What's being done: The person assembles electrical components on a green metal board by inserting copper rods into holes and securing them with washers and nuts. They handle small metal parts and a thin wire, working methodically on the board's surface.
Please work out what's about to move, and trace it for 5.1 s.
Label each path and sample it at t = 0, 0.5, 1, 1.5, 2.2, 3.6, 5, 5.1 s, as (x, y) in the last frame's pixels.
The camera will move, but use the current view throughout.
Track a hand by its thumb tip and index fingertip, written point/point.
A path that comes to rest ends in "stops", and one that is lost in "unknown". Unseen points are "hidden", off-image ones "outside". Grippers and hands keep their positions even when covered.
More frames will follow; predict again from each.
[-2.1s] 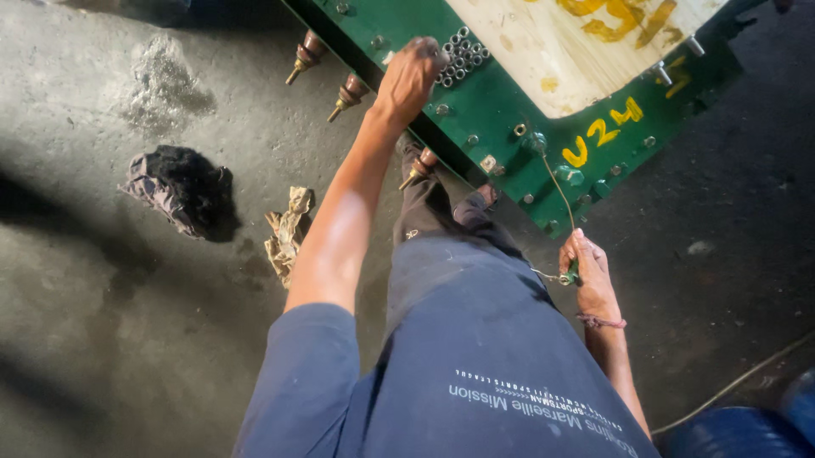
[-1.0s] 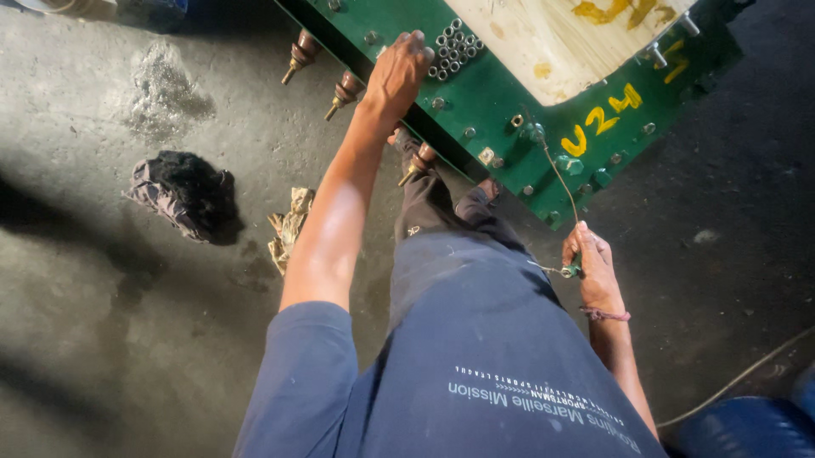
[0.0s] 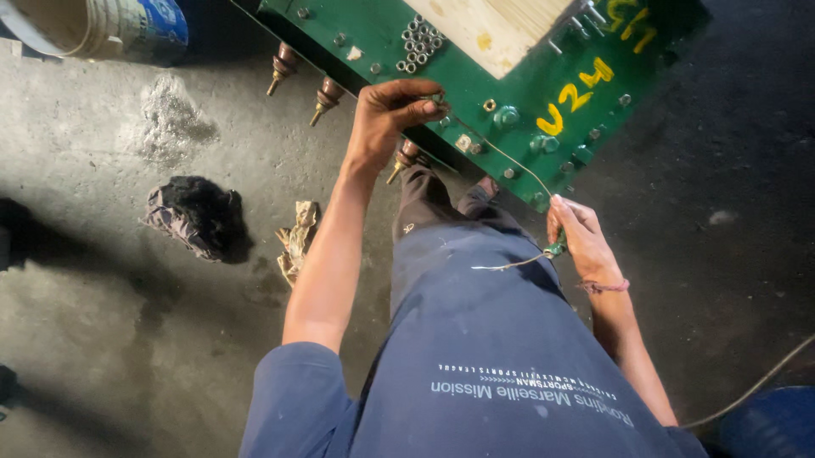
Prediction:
thin wire strung with nuts: (555, 223) (571, 224) (571, 223) (562, 218) (609, 221) (579, 229) (572, 224) (571, 224)
handful of steel nuts: (439, 102) (481, 116) (536, 145) (561, 158) hidden hidden hidden hidden
handful of steel nuts: hidden hidden hidden hidden (411, 52) (421, 56) (480, 117) (488, 124)
left hand: (433, 106)/(436, 87) (479, 125)/(489, 107) (527, 145)/(546, 133) (555, 169)/(558, 156) (411, 59)/(415, 42) (430, 63)/(430, 63) (477, 126)/(482, 104) (485, 131)/(492, 109)
right hand: (556, 199)/(553, 228) (573, 200)/(566, 225) (577, 191)/(565, 217) (576, 182)/(539, 193) (629, 194)/(594, 207) (598, 201)/(566, 218) (585, 198)/(559, 216) (585, 199)/(558, 215)

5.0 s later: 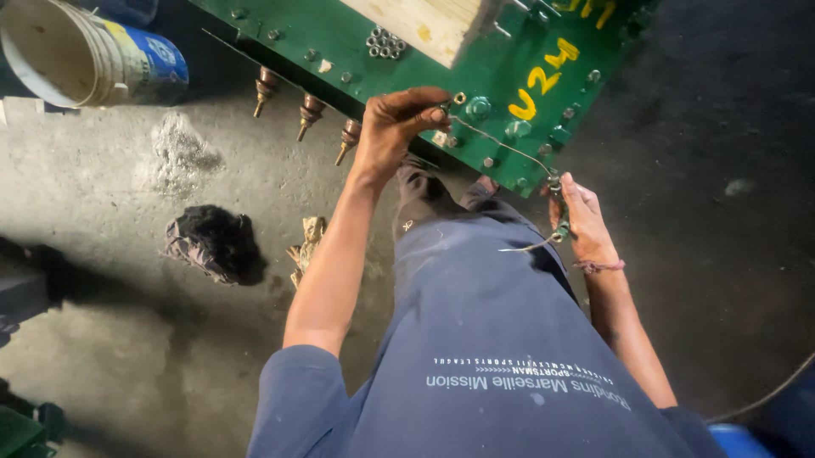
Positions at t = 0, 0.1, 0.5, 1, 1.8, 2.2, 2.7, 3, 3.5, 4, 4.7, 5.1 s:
thin wire strung with nuts: (558, 204) (557, 204) (562, 203) (558, 205) (534, 195) (542, 180) (582, 187) (563, 184) (561, 189) (560, 192) (559, 194) (552, 194)
handful of steel nuts: (444, 108) (452, 114) (467, 110) (484, 139) (506, 147) hidden hidden hidden hidden hidden hidden hidden
handful of steel nuts: hidden hidden hidden hidden hidden hidden (394, 42) (375, 52) (375, 53) (386, 46) (367, 51) (374, 65)
left hand: (442, 117)/(445, 96) (450, 121)/(454, 98) (456, 124)/(467, 102) (476, 142)/(481, 124) (493, 147)/(502, 138) (492, 155)/(505, 131) (390, 40)/(391, 15) (369, 53)/(366, 53) (371, 58)/(375, 42) (378, 48)/(384, 45) (370, 42)/(370, 50) (374, 65)/(373, 61)
right hand: (567, 177)/(545, 197) (567, 177)/(544, 196) (575, 179)/(548, 197) (567, 180)/(542, 195) (545, 167)/(515, 193) (555, 156)/(525, 166) (596, 172)/(568, 182) (578, 170)/(549, 181) (577, 173)/(548, 184) (574, 176)/(547, 190) (572, 175)/(543, 189) (563, 176)/(538, 191)

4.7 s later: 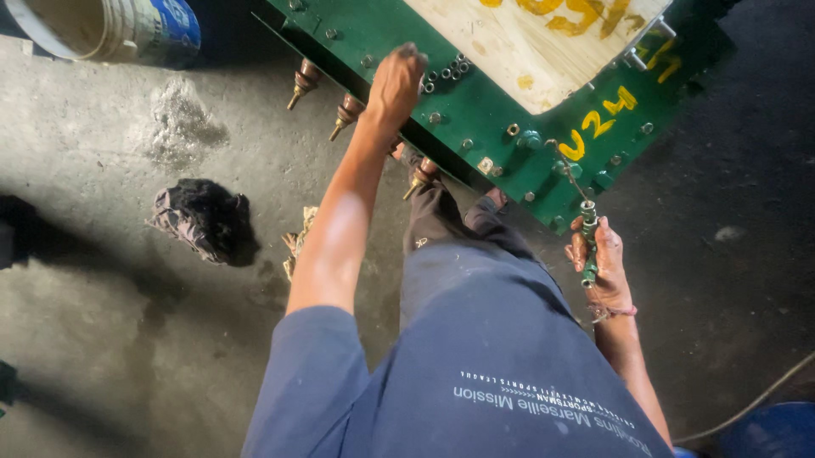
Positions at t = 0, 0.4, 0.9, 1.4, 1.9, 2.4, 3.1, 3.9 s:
thin wire strung with nuts: (590, 235) (583, 235) (570, 231) (579, 238) (569, 233) (554, 228) (614, 221) (610, 219)
handful of steel nuts: (420, 64) (427, 80) (480, 138) (509, 153) (516, 180) (538, 196) hidden hidden
left hand: (426, 56)/(423, 63) (427, 80)/(426, 76) (475, 142)/(477, 125) (502, 160)/(508, 140) (515, 190)/(519, 159) (531, 197)/(536, 180) (442, 81)/(437, 55) (459, 63)/(461, 51)
right hand: (606, 220)/(573, 227) (598, 220)/(569, 228) (583, 216)/(559, 227) (590, 224)/(567, 229) (583, 219)/(554, 224) (565, 209)/(538, 213) (629, 245)/(617, 214) (628, 218)/(601, 215)

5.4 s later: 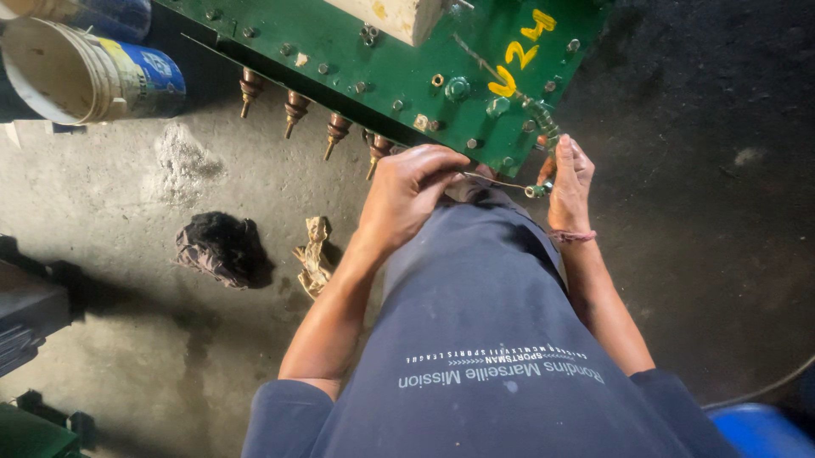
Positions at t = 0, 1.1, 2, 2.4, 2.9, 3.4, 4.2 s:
thin wire strung with nuts: (549, 142) (514, 128) (493, 102) (482, 94) (539, 86) (520, 95) (508, 102)
handful of steel nuts: (369, 34) (369, 34) (369, 34) (369, 34) (367, 33) (365, 32) (353, 36)
left hand: (457, 177)/(462, 159) (453, 126)/(472, 128) (481, 110)/(486, 107) (415, 129)/(420, 121) (410, 27)/outside (369, 29)/(368, 22) (354, 23)/(356, 31)
right hand: (565, 138)/(540, 139) (535, 127)/(507, 128) (492, 97)/(489, 82) (531, 63)/(535, 64) (571, 61)/(573, 66) (559, 71)/(563, 73) (550, 75)/(552, 78)

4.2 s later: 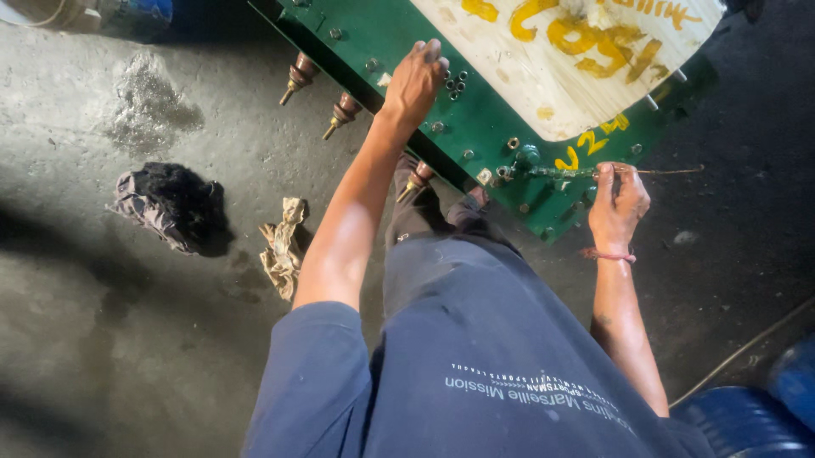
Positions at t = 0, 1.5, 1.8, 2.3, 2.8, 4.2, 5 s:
thin wire strung with nuts: (560, 173) (560, 174) (553, 176) (546, 177) (540, 182) (564, 175) (557, 173)
handful of steel nuts: (444, 74) hidden hidden (553, 194) (561, 198) hidden hidden
handful of steel nuts: hidden hidden hidden (472, 104) (472, 104) (472, 104) (466, 79)
left hand: (445, 58)/(443, 65) (472, 70)/(478, 62) (453, 67)/(454, 65) (531, 195)/(539, 180) (542, 187)/(560, 177) (554, 178)/(557, 173) (462, 91)/(468, 74)
right hand: (606, 166)/(604, 167) (628, 169)/(610, 161) (636, 177)/(607, 169) (558, 179)/(551, 176) (541, 185)/(541, 183) (578, 178)/(592, 153) (612, 165)/(603, 165)

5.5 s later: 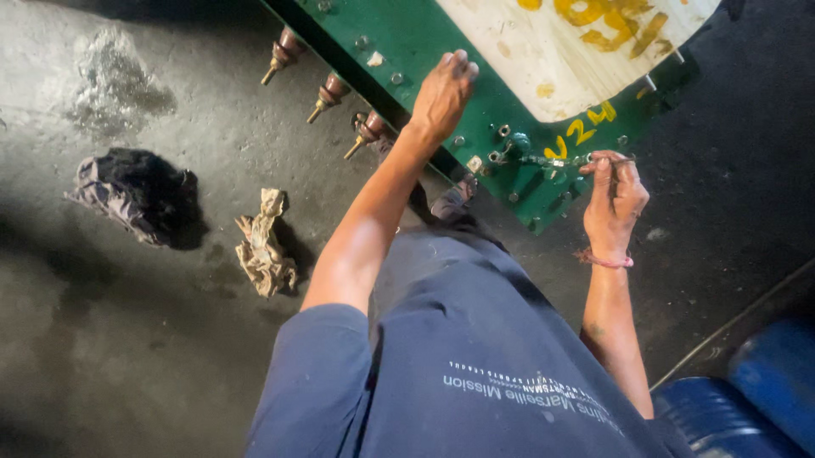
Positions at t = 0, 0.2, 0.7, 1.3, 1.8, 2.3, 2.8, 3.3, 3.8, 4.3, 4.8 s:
thin wire strung with nuts: (545, 162) (544, 162) (522, 159) hidden hidden (562, 158) (550, 155) (513, 162) (513, 158) (524, 155) (534, 155)
brass nut: (503, 131) (503, 131) (503, 131) (503, 131) (503, 131) (528, 138) (555, 144) (583, 151) (567, 151) hidden hidden
left hand: (472, 73)/(476, 63) (471, 56)/(470, 54) (463, 144)/(476, 127) (545, 174)/(563, 165) (567, 163)/(565, 149) (542, 150)/(544, 144) (517, 122)/(516, 120) (580, 160)/(589, 142) (565, 154)/(570, 148) (472, 133)/(454, 113) (504, 109)/(505, 98)
right hand: (603, 158)/(594, 157) (604, 161)/(591, 156) (562, 167)/(558, 159) (547, 167)/(547, 163) (551, 169)/(560, 145) (572, 153)/(580, 147) (594, 154)/(588, 144) (568, 156)/(571, 149) (557, 162)/(581, 140) (580, 131)/(582, 128) (595, 107)/(599, 106)

